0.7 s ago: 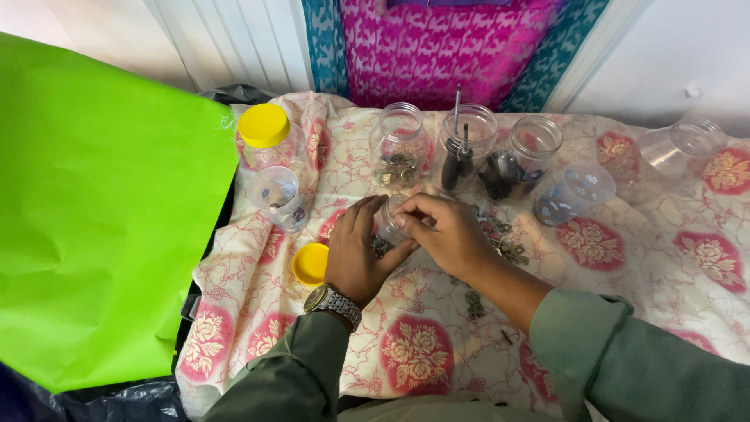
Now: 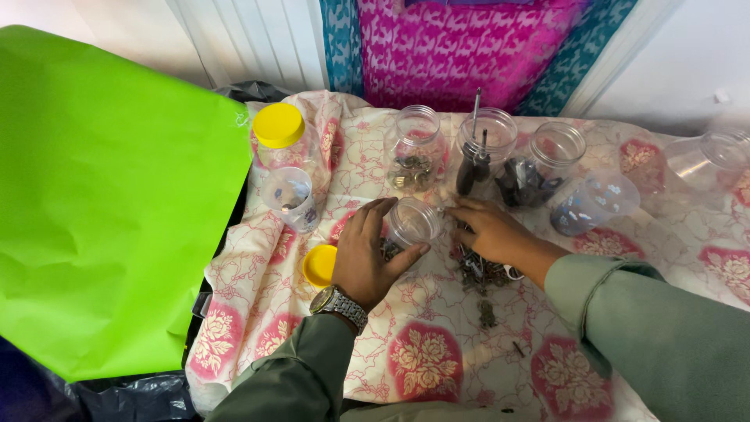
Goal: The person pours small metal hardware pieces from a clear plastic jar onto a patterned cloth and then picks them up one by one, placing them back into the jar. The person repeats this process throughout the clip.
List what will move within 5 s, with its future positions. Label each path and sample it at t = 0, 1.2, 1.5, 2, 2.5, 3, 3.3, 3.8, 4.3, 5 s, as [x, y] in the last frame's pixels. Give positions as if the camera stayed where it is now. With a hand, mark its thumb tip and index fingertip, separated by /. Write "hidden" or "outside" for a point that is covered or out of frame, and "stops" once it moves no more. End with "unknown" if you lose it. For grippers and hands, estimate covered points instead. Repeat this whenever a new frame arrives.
thin metal screw: hidden hidden [461, 227] [423, 218] hidden hidden hidden hidden hidden hidden
small metal screw: hidden hidden hidden hidden hidden hidden hidden [526, 259] [526, 232] [413, 225]
right hand: [453, 234]/[447, 207] [460, 250]/[457, 240] [460, 236]/[467, 224] [423, 226]/[433, 220] [431, 233]/[428, 216] [528, 264]/[543, 243] [526, 264]/[531, 246] [529, 267]/[537, 261] [528, 236]/[536, 235] [415, 230]/[420, 228]

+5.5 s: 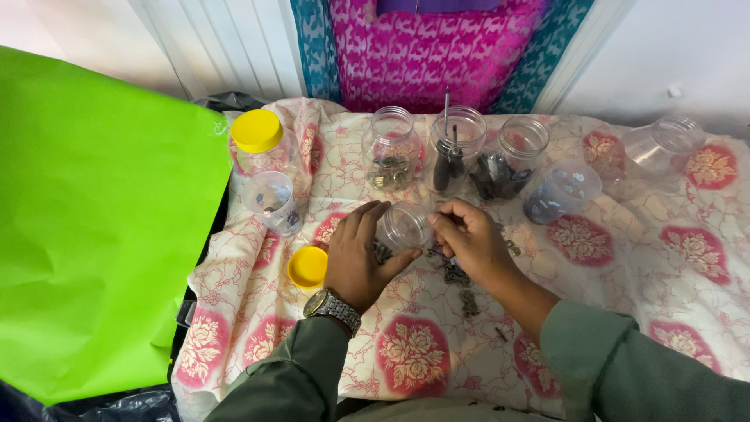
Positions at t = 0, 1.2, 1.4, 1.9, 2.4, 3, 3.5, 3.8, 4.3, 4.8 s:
short metal bolt: hidden hidden [479, 228] [429, 213] [407, 230] hidden hidden hidden hidden hidden
right hand: [433, 218]/[432, 226] [475, 236]/[479, 230] [479, 238]/[482, 231] [435, 225]/[436, 218] [423, 237]/[411, 229] [468, 313]/[473, 310] [467, 267]/[461, 259] [493, 243]/[487, 233] [467, 284]/[457, 252] [481, 267]/[473, 255]

